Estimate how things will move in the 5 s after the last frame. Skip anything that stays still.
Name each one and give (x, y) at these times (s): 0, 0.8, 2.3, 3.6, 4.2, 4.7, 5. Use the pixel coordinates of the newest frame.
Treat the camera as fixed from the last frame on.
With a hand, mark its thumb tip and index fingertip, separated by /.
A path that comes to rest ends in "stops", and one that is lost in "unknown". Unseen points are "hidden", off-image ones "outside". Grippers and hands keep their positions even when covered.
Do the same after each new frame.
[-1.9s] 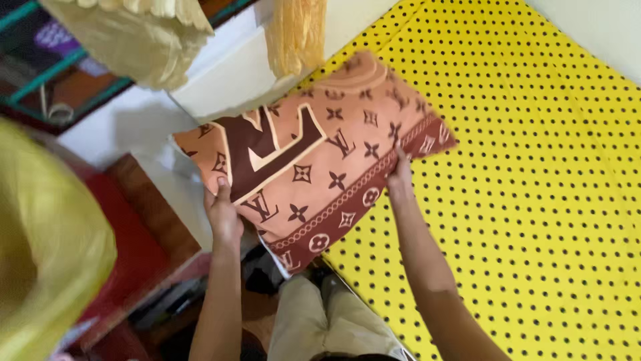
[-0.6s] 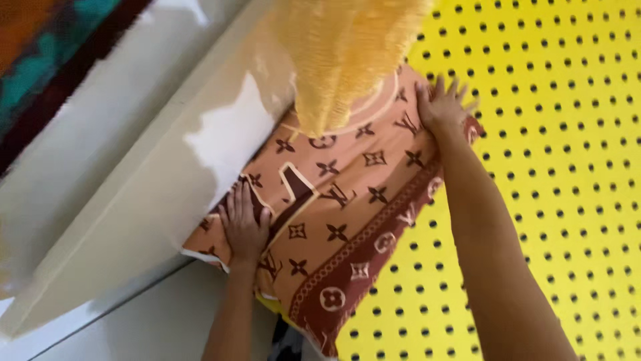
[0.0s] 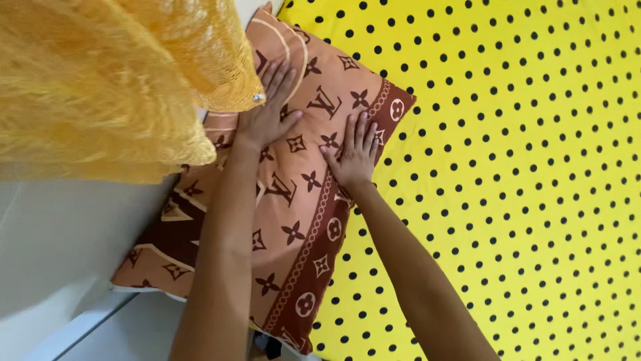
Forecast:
peach and brown monogram pillow: (275, 186) (305, 183) outside outside outside hidden hidden
left hand: (299, 112)/(291, 68) (332, 160)/(334, 131) (411, 71)/(408, 45) (387, 278)/(391, 281) (309, 278)/(332, 281) (294, 295)/(316, 301) outside
right hand: (325, 145)/(356, 114) (381, 154)/(405, 140) (451, 123)/(471, 109) (435, 263)/(453, 277) (324, 310)/(335, 323) (304, 347)/outside outside

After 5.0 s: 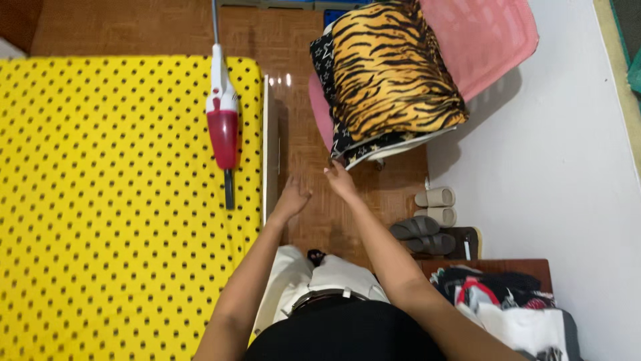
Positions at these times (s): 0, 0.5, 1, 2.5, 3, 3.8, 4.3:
tiger-striped pillow: (393, 75) (382, 61) (363, 36) outside (356, 90) (340, 156) (340, 156)
black star-patterned pillow: (333, 95) (333, 95) (333, 95) (526, 117) (497, 130) (401, 21) (403, 32)
left hand: (311, 191)/(296, 172) (318, 105)/(313, 88) (347, 69)/(344, 36) outside (380, 30)/(396, 60) (375, 10)/outside (399, 11)/outside
right hand: (324, 167)/(335, 158) (347, 119)/(371, 129) (343, 83)/(348, 84) (515, 172)/(512, 175) (522, 219)/(521, 219) (430, 60)/(448, 53) (440, 79)/(468, 84)

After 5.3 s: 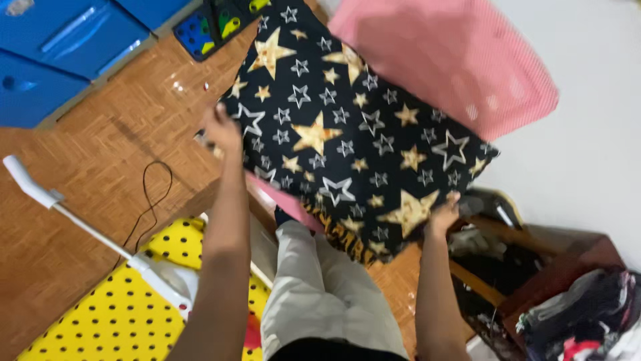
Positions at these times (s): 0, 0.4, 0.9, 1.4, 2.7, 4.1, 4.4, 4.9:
black star-patterned pillow: (343, 135) (351, 146) (351, 163) stops
red and white stick vacuum: (172, 289) (172, 289) (172, 289) (172, 289) (172, 289) (172, 289) (207, 317) (219, 315)
left hand: (223, 105)/(222, 106) (264, 123)/(251, 108) (221, 227)/(221, 217) (137, 294)/(139, 279) (13, 318)/(13, 315) (141, 220)/(149, 224) (155, 219)/(167, 216) (143, 232)/(144, 229)
right hand: (460, 191)/(447, 190) (456, 188)/(471, 193) (242, 187)/(239, 182) (157, 251)/(156, 249) outside (167, 282)/(175, 273) (206, 307)/(211, 300) (228, 314)/(231, 290)

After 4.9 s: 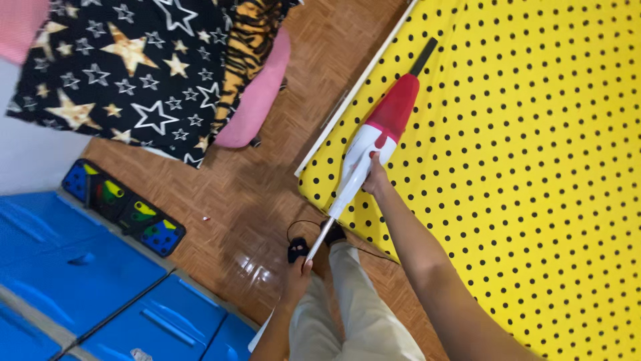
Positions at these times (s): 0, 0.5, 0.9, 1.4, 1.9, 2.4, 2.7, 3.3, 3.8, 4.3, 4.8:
red and white stick vacuum: (367, 152) (289, 178) (184, 238) (127, 227) (94, 119) (105, 97) (107, 93) (93, 103) (107, 109) (119, 123) (138, 127)
left hand: (311, 261)/(309, 262) (283, 331)/(286, 308) outside outside (131, 266)/(152, 259) (133, 236)/(152, 230) (131, 231)/(150, 229) (118, 251)/(143, 244) (128, 257)/(149, 249) (129, 271)/(152, 261) (138, 274)/(162, 263)
right hand: (378, 150)/(355, 158) (302, 178)/(285, 193) (185, 236)/(184, 254) (134, 221)/(137, 240) (111, 114)/(110, 139) (124, 90)/(120, 112) (127, 87)/(120, 109) (117, 99)/(107, 126) (131, 106)/(120, 128) (137, 119)/(126, 137) (158, 124)/(145, 141)

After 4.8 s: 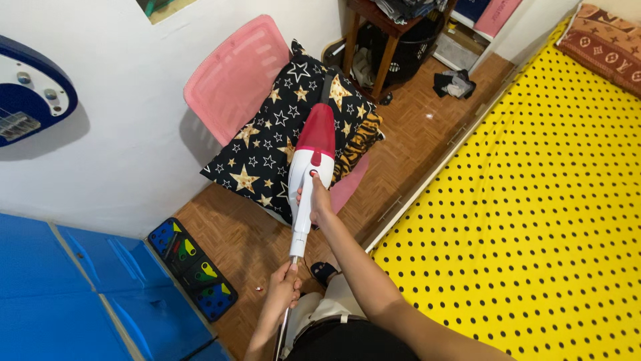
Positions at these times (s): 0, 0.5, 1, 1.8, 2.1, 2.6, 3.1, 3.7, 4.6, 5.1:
red and white stick vacuum: (311, 172) (322, 175) (336, 182) (343, 186) (344, 193) (340, 208) (338, 218) (337, 240) (324, 277) (326, 299)
left hand: (294, 264)/(303, 263) (301, 266)/(308, 265) (309, 268)/(314, 274) (317, 271)/(331, 275) (327, 281)/(341, 284) (328, 299)/(341, 301) (326, 310)/(338, 310) (330, 337)/(342, 337) outside outside
right hand: (317, 173)/(303, 183) (327, 175)/(313, 186) (342, 182)/(328, 190) (351, 186)/(334, 196) (352, 193)/(336, 204) (348, 206)/(333, 218) (346, 213)/(332, 227) (344, 232)/(332, 248) (334, 270)/(320, 288) (335, 291)/(322, 309)

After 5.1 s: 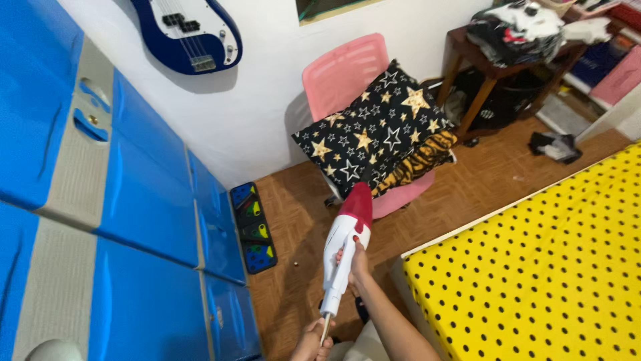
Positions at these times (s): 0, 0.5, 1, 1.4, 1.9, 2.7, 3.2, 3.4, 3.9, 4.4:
red and white stick vacuum: (348, 239) (343, 245) (335, 253) (329, 261) (325, 269) (356, 175) (372, 144) (369, 141) (371, 138) (362, 154)
left hand: (321, 317)/(333, 322) (318, 324)/(331, 328) (307, 341)/(319, 346) (303, 350)/(316, 355) (297, 360)/outside (326, 258)/(335, 262) (343, 203)/(351, 209) (340, 201)/(351, 207) (334, 204)/(341, 208) (326, 221)/(333, 225)
right hand: (357, 236)/(342, 246) (353, 244)/(336, 254) (346, 256)/(329, 265) (339, 263)/(323, 273) (334, 270)/(317, 282) (363, 185)/(347, 186) (376, 151)/(360, 154) (371, 147)/(356, 151) (370, 148)/(350, 154) (356, 164)/(349, 171)

